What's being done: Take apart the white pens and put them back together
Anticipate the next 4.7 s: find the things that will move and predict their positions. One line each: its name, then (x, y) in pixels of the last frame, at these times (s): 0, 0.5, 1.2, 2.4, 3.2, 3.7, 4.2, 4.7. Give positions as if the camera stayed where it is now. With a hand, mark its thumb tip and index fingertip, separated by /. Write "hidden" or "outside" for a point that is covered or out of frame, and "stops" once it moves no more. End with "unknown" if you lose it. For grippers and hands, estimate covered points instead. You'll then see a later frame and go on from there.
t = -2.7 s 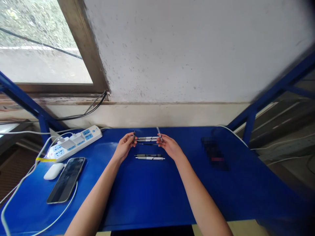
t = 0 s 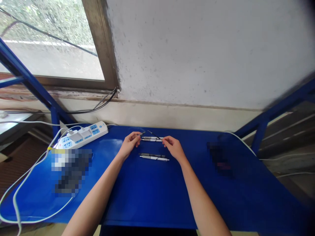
dark gray pen grip section: (142, 134) (143, 135) (145, 138) (143, 135) (144, 138) stops
translucent gray pen barrel: (163, 138) (163, 139) (163, 139) (171, 135) (162, 139) (157, 139) stops
left hand: (141, 136)/(142, 134) (142, 136)/(143, 136) (145, 139)/(144, 138) (140, 134)/(141, 138) (142, 136)/(141, 144) (144, 136)/(143, 146) (146, 141)/(145, 141) (145, 139)/(145, 141)
right hand: (163, 140)/(163, 142) (163, 140)/(163, 142) (166, 138)/(164, 137) (172, 137)/(170, 139) (166, 138)/(162, 141) (164, 139)/(161, 138) (163, 140)/(160, 140) (165, 138)/(162, 138)

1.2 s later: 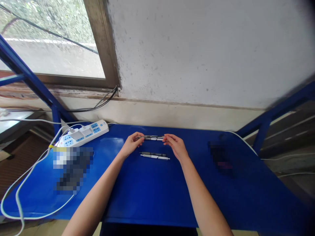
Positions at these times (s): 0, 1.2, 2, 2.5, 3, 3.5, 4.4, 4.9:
translucent gray pen barrel: (164, 138) (171, 133) (163, 138) (158, 137) stops
left hand: (145, 138)/(145, 137) (141, 132)/(142, 137) (143, 135)/(142, 142) (144, 135)/(144, 145) (147, 140)/(145, 140) (146, 137)/(145, 139) (145, 137)/(145, 140) (147, 139)/(146, 136)
right hand: (167, 137)/(165, 136) (173, 136)/(171, 137) (167, 137)/(163, 140) (165, 138)/(162, 137) (164, 139)/(161, 138) (166, 137)/(163, 137) (169, 136)/(164, 135) (167, 137)/(163, 135)

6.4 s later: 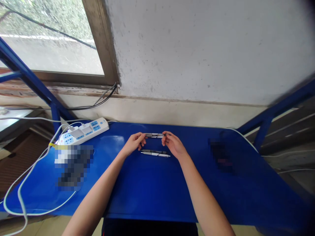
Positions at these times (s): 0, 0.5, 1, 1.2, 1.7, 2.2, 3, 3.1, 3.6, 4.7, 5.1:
left hand: (146, 135)/(147, 138) (148, 137)/(147, 138) (147, 135)/(147, 138) (146, 135)/(146, 137) (145, 135)/(145, 132) (145, 136)/(145, 134) (144, 142)/(146, 140) (143, 141)/(146, 140) (143, 141)/(144, 141) (144, 140)/(146, 142) (149, 142)/(150, 145)
right hand: (167, 135)/(164, 133) (166, 135)/(163, 134) (166, 135)/(162, 133) (166, 135)/(162, 133) (169, 133)/(164, 132) (170, 134)/(166, 133) (162, 141)/(160, 140) (162, 142)/(161, 141) (163, 141)/(164, 142) (159, 145)/(160, 146) (157, 149)/(157, 148)

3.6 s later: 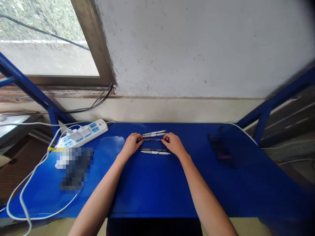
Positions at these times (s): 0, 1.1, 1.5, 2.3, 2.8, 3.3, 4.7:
dark gray pen grip section: (147, 149) (147, 149) (146, 145) (147, 141) (147, 142) (147, 140) (147, 138)
translucent gray pen barrel: (160, 150) (160, 150) (159, 146) (159, 141) (158, 142) (159, 140) (160, 138)
left hand: (142, 140)/(144, 140) (143, 139)/(145, 141) (148, 141)/(149, 144) (150, 141)/(150, 143) (150, 140)/(147, 148) (150, 142)/(150, 141) (149, 139)/(148, 143)
right hand: (163, 140)/(164, 140) (158, 143)/(159, 144) (156, 147)/(156, 146) (158, 141)/(158, 146) (158, 140)/(158, 146) (159, 139)/(159, 145) (160, 136)/(159, 140)

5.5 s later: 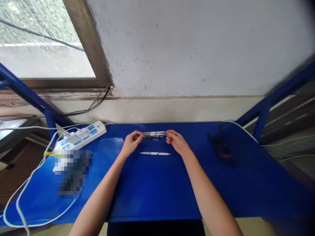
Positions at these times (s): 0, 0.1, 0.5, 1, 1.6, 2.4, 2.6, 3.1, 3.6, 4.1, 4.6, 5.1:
dark gray pen grip section: (146, 135) (146, 135) (145, 135) (141, 134) (139, 131) stops
left hand: (144, 135)/(143, 136) (144, 136)/(143, 137) (143, 135)/(143, 136) (140, 133)/(139, 134) (140, 133)/(138, 131) (141, 134)/(143, 132) (141, 134)/(144, 132) (143, 137)/(142, 134) (143, 135)/(141, 134) (141, 132)/(143, 136) stops
right hand: (167, 132)/(167, 133) (165, 133)/(165, 134) (166, 133)/(165, 135) (168, 131)/(166, 133) (169, 131)/(166, 131) (167, 131)/(164, 132) (167, 132)/(163, 132) (164, 135)/(162, 132) (168, 131)/(165, 131) (170, 134)/(170, 136) (162, 138)/(161, 139) (159, 142)/(159, 143)

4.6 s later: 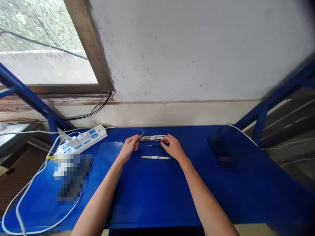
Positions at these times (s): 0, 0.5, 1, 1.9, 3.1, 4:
translucent gray pen barrel: (165, 137) (167, 137) (163, 138) (162, 137) (172, 132) (163, 137)
thin pen refill: (157, 146) (156, 145) (157, 137) (154, 136) (150, 136) (150, 137)
left hand: (139, 134)/(143, 140) (140, 135)/(143, 140) (143, 137)/(143, 140) (144, 139)/(145, 137) (141, 137)/(142, 135) (140, 136)/(142, 137)
right hand: (163, 142)/(162, 142) (160, 145)/(160, 147) (160, 140)/(160, 142) (164, 135)/(161, 136) (172, 133)/(171, 135) (165, 137)/(161, 140)

